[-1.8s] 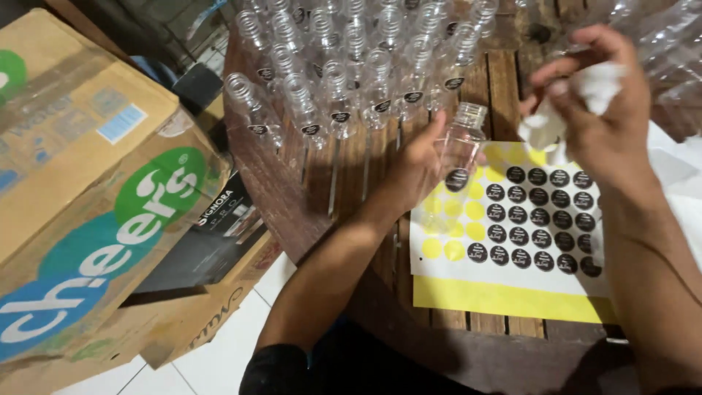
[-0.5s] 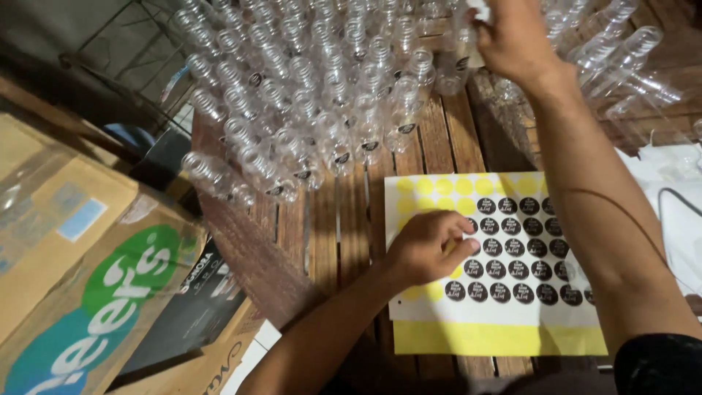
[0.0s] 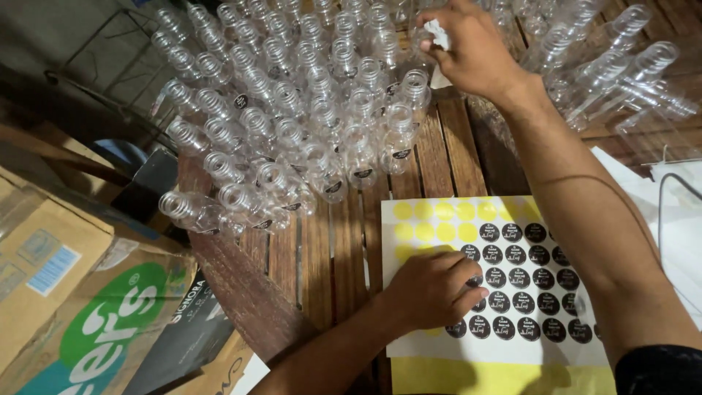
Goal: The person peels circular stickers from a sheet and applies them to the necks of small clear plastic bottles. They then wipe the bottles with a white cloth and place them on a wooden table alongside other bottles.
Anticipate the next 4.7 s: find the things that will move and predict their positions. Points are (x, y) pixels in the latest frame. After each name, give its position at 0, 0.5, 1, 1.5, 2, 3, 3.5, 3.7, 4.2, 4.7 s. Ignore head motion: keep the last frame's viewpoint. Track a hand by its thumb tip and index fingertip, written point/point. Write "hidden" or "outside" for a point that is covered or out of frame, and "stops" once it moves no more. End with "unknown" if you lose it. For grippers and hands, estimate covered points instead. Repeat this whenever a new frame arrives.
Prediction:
clear plastic bottle with black sticker: (424, 57) (411, 60) stops
small crumpled white cloth: (437, 35) (428, 32) (433, 33) (540, 25) outside hidden hidden hidden hidden hidden
clear plastic bottle with yellow label: hidden hidden hidden hidden hidden (573, 82) (548, 117) (536, 143) (531, 145) (527, 149)
clear plastic bottle: hidden hidden hidden hidden hidden (617, 26) (592, 65) (583, 85) (586, 90) (590, 96)
left hand: (482, 291)/(471, 278) (480, 287)/(469, 277) (480, 285)/(468, 274) (480, 288)/(469, 276) (499, 279)/(491, 262) (580, 98)/outside (554, 137)/(579, 38) (547, 167)/(566, 65) (528, 161)/(563, 56) (516, 155)/(570, 56)
right hand: (420, 45)/(417, 26) (410, 46)/(405, 26) (405, 52)/(409, 20) (503, 42)/(514, 11) (689, 48)/outside (602, 97)/outside (571, 140)/(581, 35) (560, 169)/(562, 70) (566, 166)/(570, 56) (574, 168)/(576, 62)

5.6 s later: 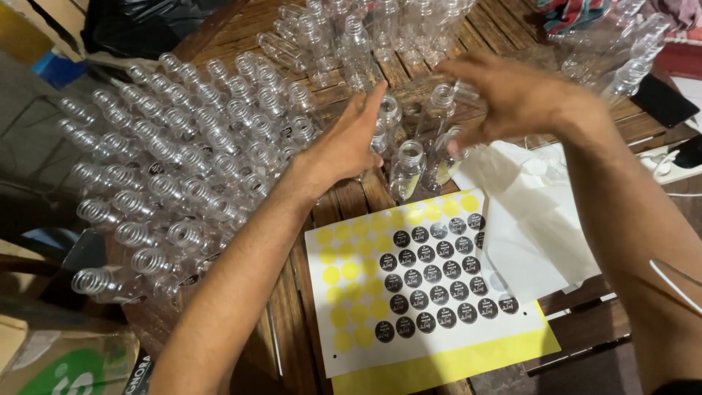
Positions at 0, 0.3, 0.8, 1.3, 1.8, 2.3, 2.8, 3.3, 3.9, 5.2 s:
clear plastic bottle with yellow label: (384, 126) (376, 141) (369, 155) (369, 164) (359, 173) (371, 177) (368, 178) (368, 178) (360, 182) (362, 189)
clear plastic bottle: (435, 115) (402, 124) (387, 133) (379, 128) (373, 137) (363, 124) (388, 124) (392, 129) (401, 127) (401, 127)
left hand: (374, 166)/(383, 81) (383, 168)/(370, 88) (372, 171)/(376, 126) (371, 184)/(363, 157) (358, 184)/(348, 158) (373, 188)/(358, 166) (365, 192)/(358, 165) (366, 190)/(356, 151) (362, 200)/(340, 146) (366, 346)/(318, 300)
right hand: (454, 153)/(434, 62) (403, 141)/(373, 103) (406, 133)/(384, 125) (400, 117)/(352, 121) (397, 133)/(345, 131) (379, 131)/(352, 122) (398, 140)/(378, 112) (400, 134)/(382, 95) (396, 128)/(375, 80) (373, 298)/(369, 293)

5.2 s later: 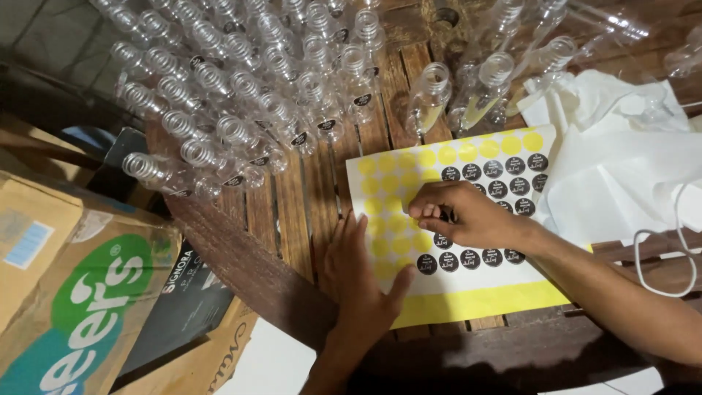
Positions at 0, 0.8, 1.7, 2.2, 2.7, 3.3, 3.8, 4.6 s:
yellow and white sticker sheet: (461, 223) (464, 231) (457, 219) (463, 223) (464, 231) (465, 239) (467, 233) (455, 229)
round black sticker: (427, 264) (427, 264) (427, 264) (424, 255) (422, 260) (420, 262) (422, 262) (437, 237)
left hand: (410, 269)/(363, 219) (394, 261)/(380, 225) (402, 290)/(396, 248) (394, 280)/(398, 271) (399, 279)/(398, 262) (400, 276)/(400, 259) (399, 279)/(398, 259) (381, 285)/(379, 265)
right hand: (418, 225)/(414, 220) (425, 222)/(415, 213) (418, 275)/(423, 256) (420, 271)/(437, 265) (425, 275)/(452, 273) (429, 270)/(459, 249) (430, 268)/(446, 257) (438, 240)/(466, 244)

